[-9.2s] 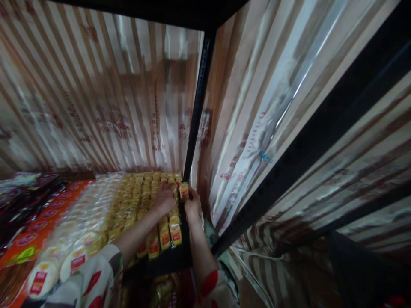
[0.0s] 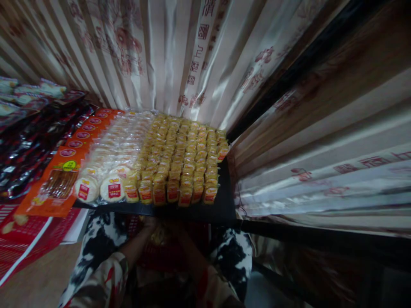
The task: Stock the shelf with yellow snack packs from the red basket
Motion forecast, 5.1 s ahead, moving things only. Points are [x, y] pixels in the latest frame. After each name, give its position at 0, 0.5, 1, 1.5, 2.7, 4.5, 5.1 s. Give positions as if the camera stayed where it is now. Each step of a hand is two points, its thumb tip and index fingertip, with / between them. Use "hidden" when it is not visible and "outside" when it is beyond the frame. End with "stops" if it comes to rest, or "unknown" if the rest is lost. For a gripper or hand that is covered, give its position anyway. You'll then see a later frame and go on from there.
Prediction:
yellow snack pack with red label: hidden hidden [184, 240] [192, 239] [235, 181] [221, 159] [221, 159]

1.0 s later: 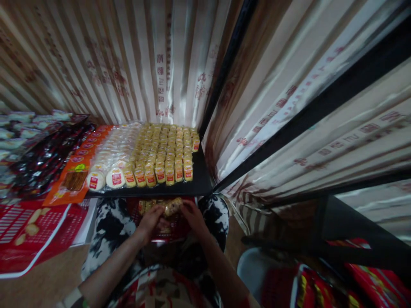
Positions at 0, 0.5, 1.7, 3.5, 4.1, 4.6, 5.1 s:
yellow snack pack with red label: [173, 206] [176, 199] [201, 156] [196, 148] stops
left hand: [167, 204]/[166, 208] [169, 202]/[171, 203] [202, 150]/[202, 145] [206, 177]/[213, 172] [155, 220]/[158, 216] [151, 222]/[151, 220] [151, 223]/[151, 223]
right hand: [180, 205]/[180, 203] [188, 200]/[184, 192] [203, 168]/[207, 158] [202, 170]/[202, 163] [162, 218]/[157, 215] unknown

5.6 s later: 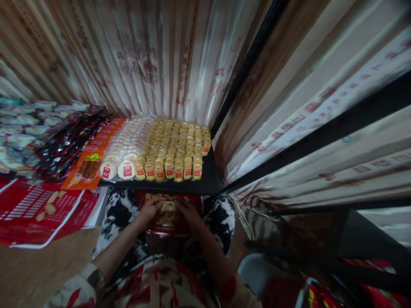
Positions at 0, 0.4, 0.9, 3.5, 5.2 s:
yellow snack pack with red label: [169, 205] [178, 199] [184, 190] [207, 148] [211, 154]
left hand: [165, 202]/[166, 200] [172, 208]/[177, 192] [181, 191]/[180, 189] [215, 149]/[215, 151] unknown
right hand: [176, 203]/[173, 205] [189, 198]/[184, 199] [200, 190]/[192, 188] [210, 161]/[207, 156] unknown

